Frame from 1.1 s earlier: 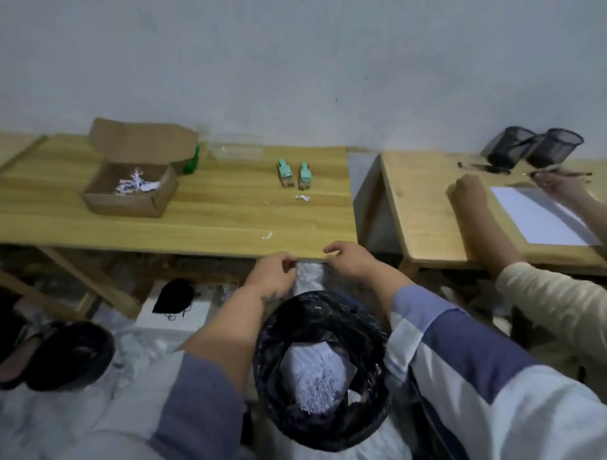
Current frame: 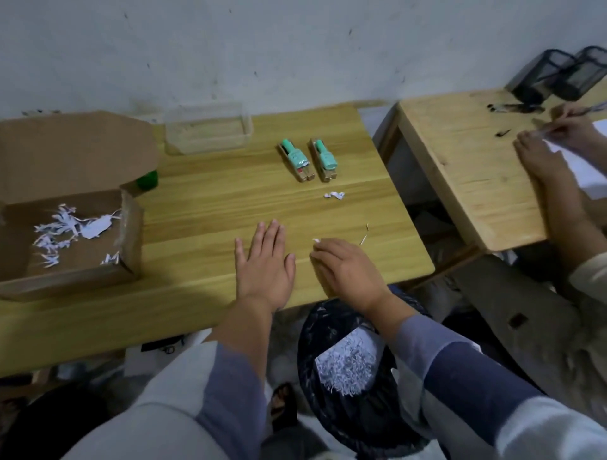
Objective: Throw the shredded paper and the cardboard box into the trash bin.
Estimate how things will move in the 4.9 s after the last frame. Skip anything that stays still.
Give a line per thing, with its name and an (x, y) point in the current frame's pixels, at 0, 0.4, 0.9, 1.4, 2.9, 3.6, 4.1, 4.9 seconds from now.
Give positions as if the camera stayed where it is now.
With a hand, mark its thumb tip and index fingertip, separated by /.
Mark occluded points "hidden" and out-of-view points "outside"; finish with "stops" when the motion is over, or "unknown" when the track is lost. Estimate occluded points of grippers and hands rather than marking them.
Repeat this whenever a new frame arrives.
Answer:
white paper scraps: (334, 195) (330, 195) (346, 239) (346, 252) (422, 334) hidden hidden hidden
left hand: (290, 249)/(280, 222) (289, 251)/(279, 222) (290, 251)/(280, 223) (290, 253)/(280, 224) (294, 259)/(281, 227) (293, 259)/(281, 228) (247, 225)/(251, 215) (18, 235)/(5, 189)
right hand: (318, 266)/(316, 261) (343, 211)/(337, 193) (359, 259)/(346, 237) (370, 247)/(358, 243) (445, 344)/(442, 323) (405, 332)/(408, 332) (326, 232)/(321, 226) (115, 210)/(113, 170)

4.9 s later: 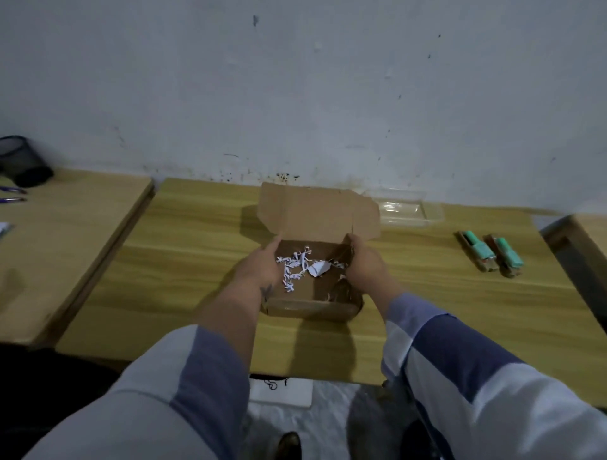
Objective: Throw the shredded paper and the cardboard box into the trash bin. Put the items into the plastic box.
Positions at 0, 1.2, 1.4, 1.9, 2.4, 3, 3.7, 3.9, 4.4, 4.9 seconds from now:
cardboard box with shredded paper: (315, 261) outside outside outside outside outside hidden hidden hidden hidden
pair of teal staplers: (492, 252) (492, 252) (492, 252) (492, 252) (492, 252) (492, 252) (492, 252) (482, 245) (467, 197) (397, 208)
left hand: (280, 264)/(280, 229) outside outside outside/(475, 451) outside (592, 401)/(581, 378) (416, 222)/(379, 202) (414, 215)/(366, 195) (416, 213)/(372, 190) (411, 214)/(370, 190)
right hand: (351, 263)/(351, 232) outside outside outside outside outside (489, 261)/(510, 246) (475, 252)/(492, 237) (468, 208)/(475, 194) (409, 215)/(399, 200)

